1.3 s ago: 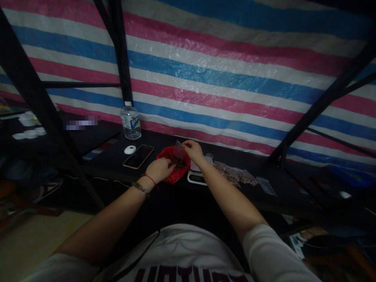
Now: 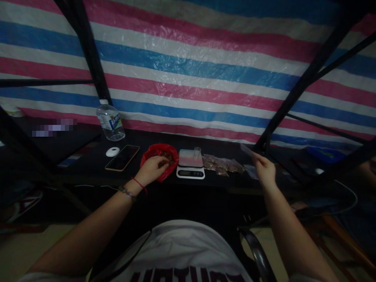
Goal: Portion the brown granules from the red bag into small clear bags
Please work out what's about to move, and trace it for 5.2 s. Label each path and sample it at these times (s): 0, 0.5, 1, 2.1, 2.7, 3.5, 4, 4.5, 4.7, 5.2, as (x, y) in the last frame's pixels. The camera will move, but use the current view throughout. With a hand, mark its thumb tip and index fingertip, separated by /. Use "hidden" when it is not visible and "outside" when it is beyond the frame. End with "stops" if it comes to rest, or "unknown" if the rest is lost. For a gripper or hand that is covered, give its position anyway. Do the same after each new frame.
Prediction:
small clear zip bag: (247, 150) (250, 169) hidden (252, 170) stops
small clear zip bag: hidden hidden hidden (181, 175) (178, 175) (180, 173) (174, 172) (167, 156) (164, 153) (157, 154)
left hand: (168, 164)/(169, 162) (167, 163)/(167, 164) (166, 164)/(167, 165) (177, 174)/(174, 180) (182, 173)/(179, 179) (174, 176)/(172, 183) (168, 170)/(169, 175) (157, 153)/(157, 155) (158, 154)/(159, 153) (160, 160)/(156, 147)
right hand: (253, 160)/(250, 155) (254, 169)/(252, 165) (243, 163)/(244, 158) (181, 166)/(179, 164) (175, 183)/(179, 183) (185, 174)/(189, 181) (182, 170)/(179, 161) (179, 156)/(180, 154) (175, 150)/(177, 148) (168, 143)/(166, 143)

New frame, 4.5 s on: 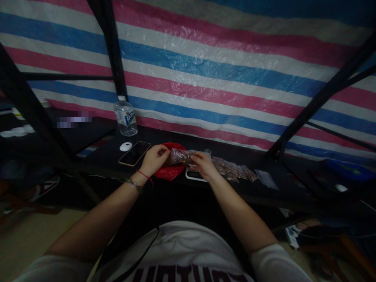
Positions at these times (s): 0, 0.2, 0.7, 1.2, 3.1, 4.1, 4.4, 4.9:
small clear zip bag: (182, 157) (179, 153) (172, 153) (171, 151) hidden (269, 179) stops
small clear zip bag: hidden hidden hidden hidden hidden (188, 165) (188, 170) (190, 174)
left hand: (169, 152)/(168, 154) (170, 153)/(170, 152) (170, 159)/(168, 146) (171, 158)/(169, 148) (177, 176)/(175, 171) (184, 167)/(184, 169) (187, 171)/(185, 177) (192, 177)/(190, 181)
right hand: (190, 157)/(191, 155) (187, 151)/(188, 149) (179, 143)/(177, 143) (179, 143)/(176, 144) unknown

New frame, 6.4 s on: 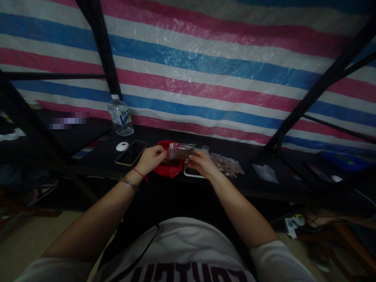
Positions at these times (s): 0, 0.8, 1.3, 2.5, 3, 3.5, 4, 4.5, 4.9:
small clear zip bag: (180, 153) (170, 145) (183, 140) hidden (262, 173) stops
small clear zip bag: hidden hidden hidden hidden (230, 164) (229, 162) (198, 164) (192, 166) (189, 173)
left hand: (166, 152)/(165, 156) (170, 161)/(164, 157) (174, 162)/(171, 162) (174, 160)/(170, 162) (175, 159)/(172, 159) (175, 159)/(173, 158) (185, 165)/(185, 169) (188, 166)/(187, 172) (192, 173)/(190, 180)
right hand: (188, 156)/(187, 153) (179, 141)/(174, 140) (195, 139)/(193, 135) unknown

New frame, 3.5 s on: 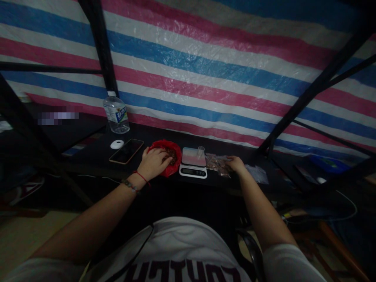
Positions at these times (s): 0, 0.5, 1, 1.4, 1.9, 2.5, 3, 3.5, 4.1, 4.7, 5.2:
small clear zip bag: (224, 163) (194, 164) (188, 166) (185, 173) (186, 177) (185, 176) (185, 171) (184, 161) (173, 154) (166, 147) (169, 148)
left hand: (171, 158)/(169, 157) (182, 164)/(181, 168) (184, 166)/(183, 172) (188, 173)/(185, 180) (183, 181)/(182, 188) (182, 181)/(182, 187) (178, 170)/(175, 176) (171, 155)/(170, 156) (167, 151)/(167, 153) (156, 151)/(157, 140) (162, 158)/(164, 157)
right hand: (226, 163)/(227, 158) (201, 159)/(198, 146) (190, 171)/(189, 165) (184, 178)/(180, 178) (188, 180)/(189, 184) (183, 176)/(186, 185) (189, 175)/(193, 180) (189, 167)/(188, 162) (181, 154)/(181, 151) (172, 140)/(169, 140) (175, 139)/(173, 139)

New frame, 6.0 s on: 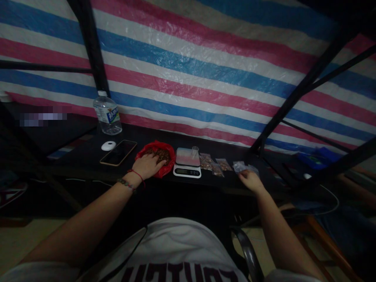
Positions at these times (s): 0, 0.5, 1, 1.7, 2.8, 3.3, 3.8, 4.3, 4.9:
small clear zip bag: (223, 164) (223, 163) (213, 143) (181, 169) (180, 173) (180, 178) (179, 172) (173, 170) (160, 150)
left hand: (166, 161)/(160, 159) (166, 165)/(164, 161) (166, 167)/(165, 170) (174, 168)/(169, 173) (180, 173)/(179, 178) (181, 177)/(179, 183) (172, 175)/(169, 183) (167, 164)/(169, 169) (162, 159)/(157, 141)
right hand: (240, 173)/(239, 174) (225, 166)/(227, 163) (217, 146)/(216, 143) (186, 162)/(186, 157) (178, 180)/(175, 181) (180, 177)/(179, 184) (184, 173)/(187, 179) (178, 175)/(175, 163) (167, 147)/(166, 140)

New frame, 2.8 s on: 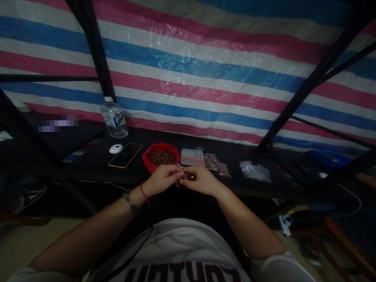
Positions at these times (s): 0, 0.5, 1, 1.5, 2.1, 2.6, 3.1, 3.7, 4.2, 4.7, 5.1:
small clear zip bag: (184, 174) (184, 179) (182, 173) (176, 171) (162, 152) (157, 150) (159, 150) (173, 149) (245, 165) stops
small clear zip bag: (223, 169) (223, 169) (223, 169) (223, 169) (223, 169) (223, 169) (223, 169) (223, 169) (223, 169) (222, 169) (230, 161)
left hand: (185, 174)/(184, 179) (186, 178)/(183, 184) (176, 176)/(174, 184) (171, 165)/(173, 170) (167, 160)/(161, 143) (168, 159)/(155, 142) (164, 158)/(160, 150) (160, 154)/(161, 153) (164, 163)/(165, 161) (165, 163)/(167, 161) (169, 166)/(168, 164)
right hand: (182, 181)/(179, 182) (185, 177)/(184, 185) (188, 174)/(192, 180) (182, 176)/(179, 164) (171, 148)/(170, 142) (163, 145)/(160, 145) (168, 145)/(164, 142) (186, 148)/(185, 146) (248, 168)/(246, 164) (223, 176)/(221, 166) (234, 160)/(233, 159)

